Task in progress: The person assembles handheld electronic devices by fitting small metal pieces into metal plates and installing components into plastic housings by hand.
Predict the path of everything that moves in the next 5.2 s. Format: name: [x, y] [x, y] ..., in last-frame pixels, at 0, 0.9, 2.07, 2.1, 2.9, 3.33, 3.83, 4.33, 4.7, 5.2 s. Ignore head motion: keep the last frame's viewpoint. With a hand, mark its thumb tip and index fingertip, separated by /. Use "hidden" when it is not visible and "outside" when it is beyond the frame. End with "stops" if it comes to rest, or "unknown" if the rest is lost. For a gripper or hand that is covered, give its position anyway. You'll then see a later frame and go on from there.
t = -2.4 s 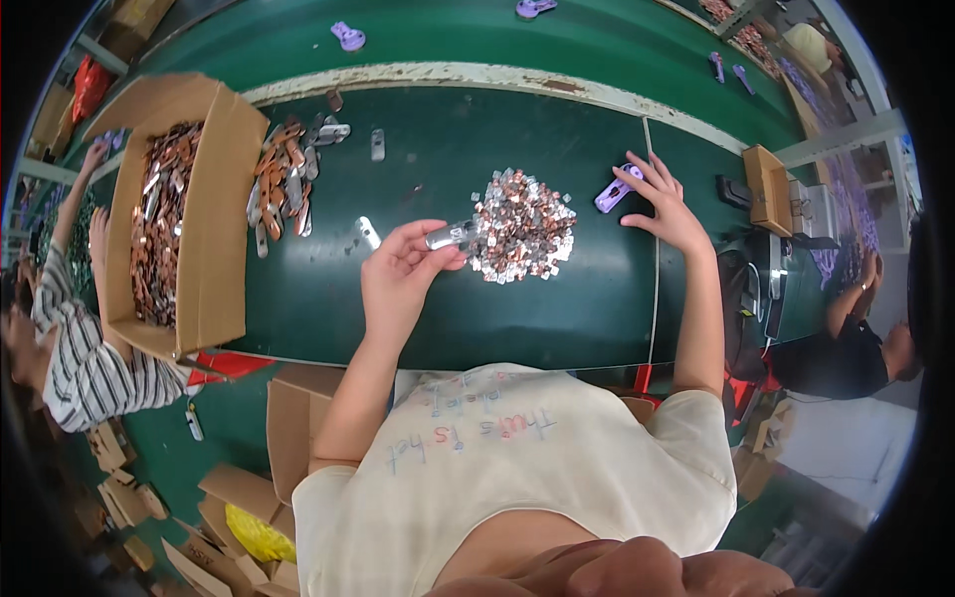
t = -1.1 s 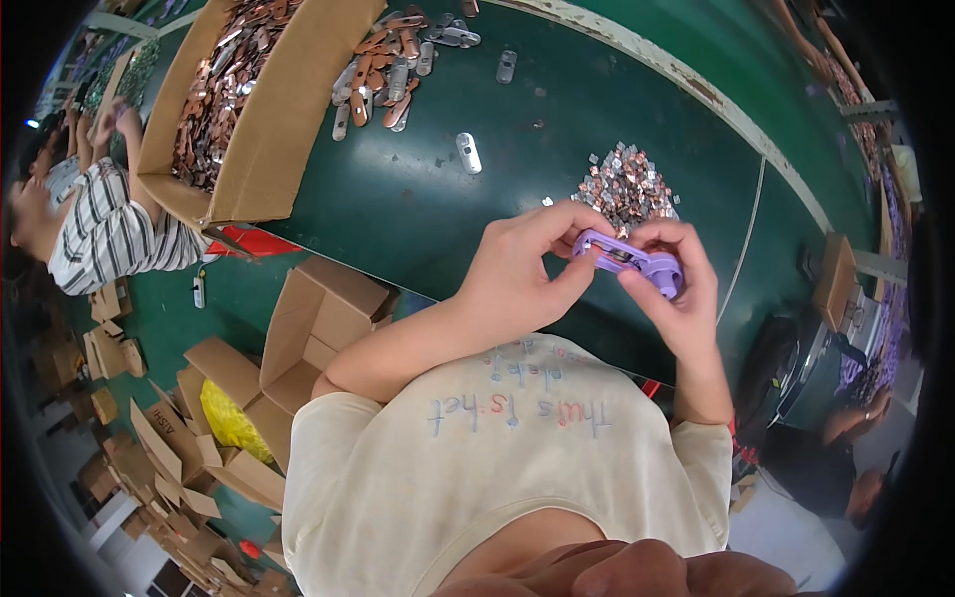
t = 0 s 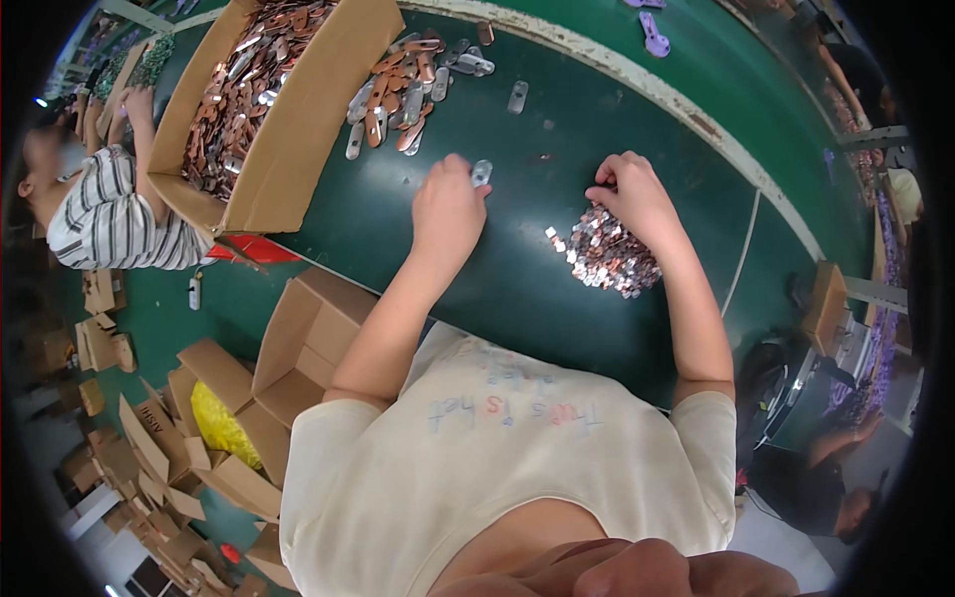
oblong metal plate: [480, 175] [598, 229] [561, 186] [561, 186] [570, 180] [569, 179] [573, 180] [568, 179] [563, 175] [556, 178]
bunch of silver and copper plates: [460, 64] [460, 64] [460, 64] [460, 64] [460, 64] [440, 100] [479, 136] [474, 145] stops
left hand: [483, 188]/[462, 174] [581, 247]/[583, 211] [559, 197]/[558, 179] [559, 197]/[557, 180] [574, 187]/[572, 173] [575, 187]/[570, 172] [576, 189]/[574, 172] [572, 189]/[572, 171] [564, 185]/[563, 168] [555, 189]/[554, 169]
right hand: [598, 191]/[607, 182] [635, 265]/[638, 239] [687, 145]/[680, 144] [688, 145]/[680, 145] [470, 37]/[464, 8] [456, 93]/[441, 78] [501, 89]/[492, 73] [664, 112]/[654, 105] [702, 143]/[690, 159] [690, 147]/[679, 159]

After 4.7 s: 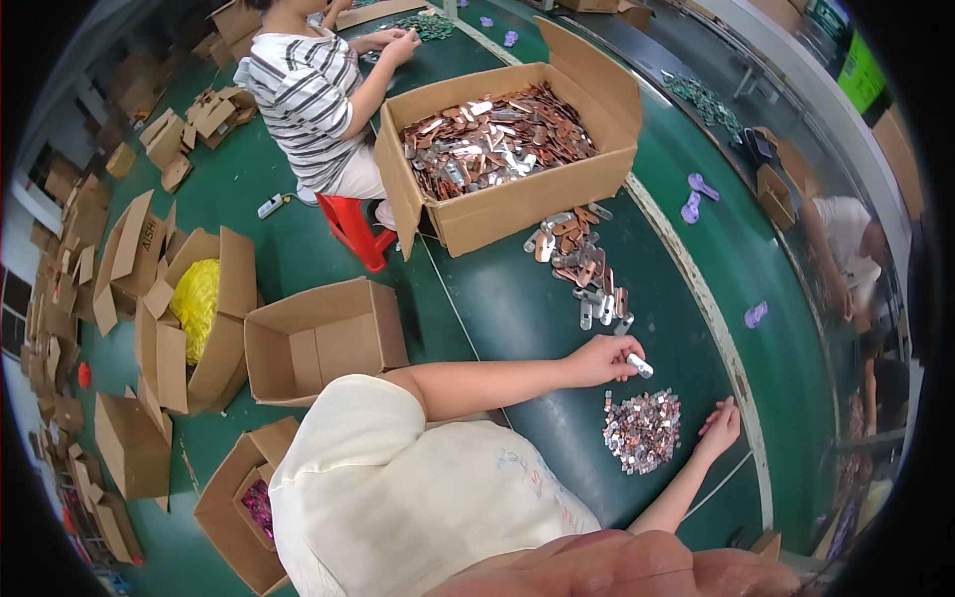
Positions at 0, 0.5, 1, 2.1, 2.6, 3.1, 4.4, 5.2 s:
oblong metal plate: [639, 364] [631, 364] [630, 365] [669, 325] hidden hidden [677, 355] [669, 358]
left hand: [634, 372]/[640, 360] [625, 371]/[633, 358] [622, 371]/[630, 359] [663, 329]/[669, 316] [660, 352]/[670, 342] [674, 338]/[677, 330] [670, 369]/[671, 355] [664, 367]/[668, 355]

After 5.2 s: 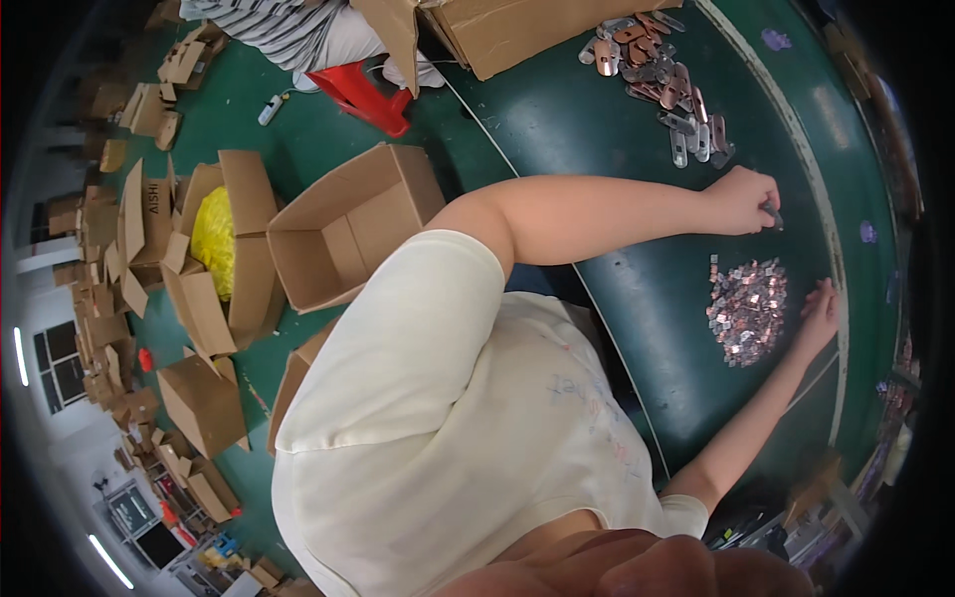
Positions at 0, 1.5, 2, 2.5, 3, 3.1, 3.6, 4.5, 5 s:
oblong metal plate: [773, 215] [752, 178] [757, 196] [762, 208] [759, 206] [761, 207] [771, 219] [766, 215] [761, 208]
left hand: [767, 226]/[771, 211] [749, 184]/[754, 170] [752, 202]/[759, 188] [758, 216]/[762, 202] [755, 212]/[761, 200] [756, 213]/[762, 200] [765, 227]/[771, 214] [764, 224]/[769, 211] [758, 217]/[764, 202]
right hand: [828, 282]/[818, 283] [817, 262]/[807, 267] [815, 267]/[805, 271] [819, 276]/[808, 281] [817, 275]/[807, 280] [817, 275]/[808, 280] [828, 202]/[850, 199] [853, 180]/[866, 172] [839, 350]/[857, 336]

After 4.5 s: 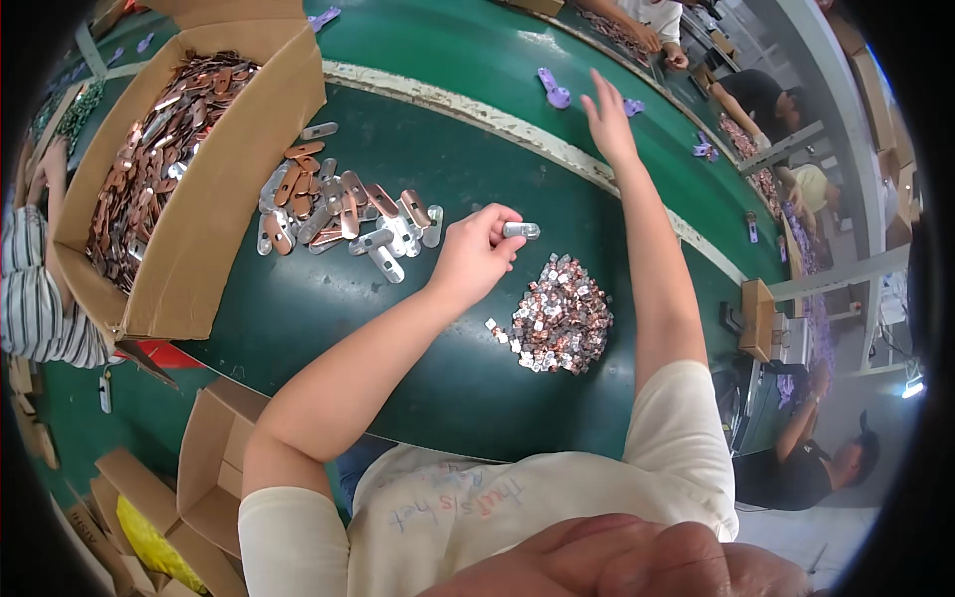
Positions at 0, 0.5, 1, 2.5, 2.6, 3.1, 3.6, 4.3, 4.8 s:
purple plastic housing: [752, 227] [752, 227] [752, 227] [752, 227] [752, 227] [671, 143] [654, 263] [663, 312] [610, 348]
oblong metal plate: [519, 230] [510, 230] [514, 232] [507, 233] [504, 232] [495, 226] [500, 222] [573, 312] [597, 350]
left hand: [523, 241]/[520, 223] [513, 240]/[509, 221] [511, 240]/[510, 223] [504, 244]/[501, 224] [503, 242]/[500, 224] [495, 237]/[491, 218] [498, 234]/[496, 217] [558, 331]/[565, 295] [570, 369]/[588, 323]
right hand: [585, 102]/[593, 81] [671, 310]/[681, 287] [630, 445]/[669, 472] [837, 361]/[804, 372] [786, 271]/[750, 271] [654, 161]/[666, 147] [631, 288]/[633, 263] [664, 332]/[668, 292] [613, 369]/[625, 329]

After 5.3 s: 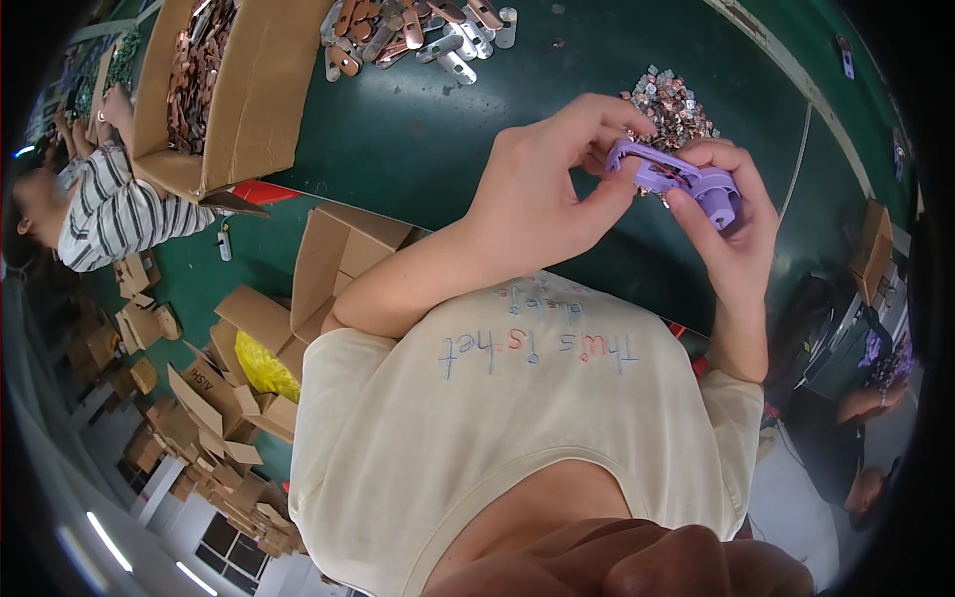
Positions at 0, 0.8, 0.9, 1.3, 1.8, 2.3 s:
oblong metal plate: [457, 67] [467, 78] [477, 79] [509, 79] [575, 83] [593, 93]
left hand: [628, 167]/[635, 139] [455, 86]/[470, 71] [460, 87]/[475, 71] [498, 69]/[502, 59] [555, 83]/[565, 66] [582, 108]/[592, 74]
right hand: [668, 198]/[684, 158] outside outside [574, 128]/[584, 120] [633, 106]/[625, 80] [637, 113]/[638, 82]

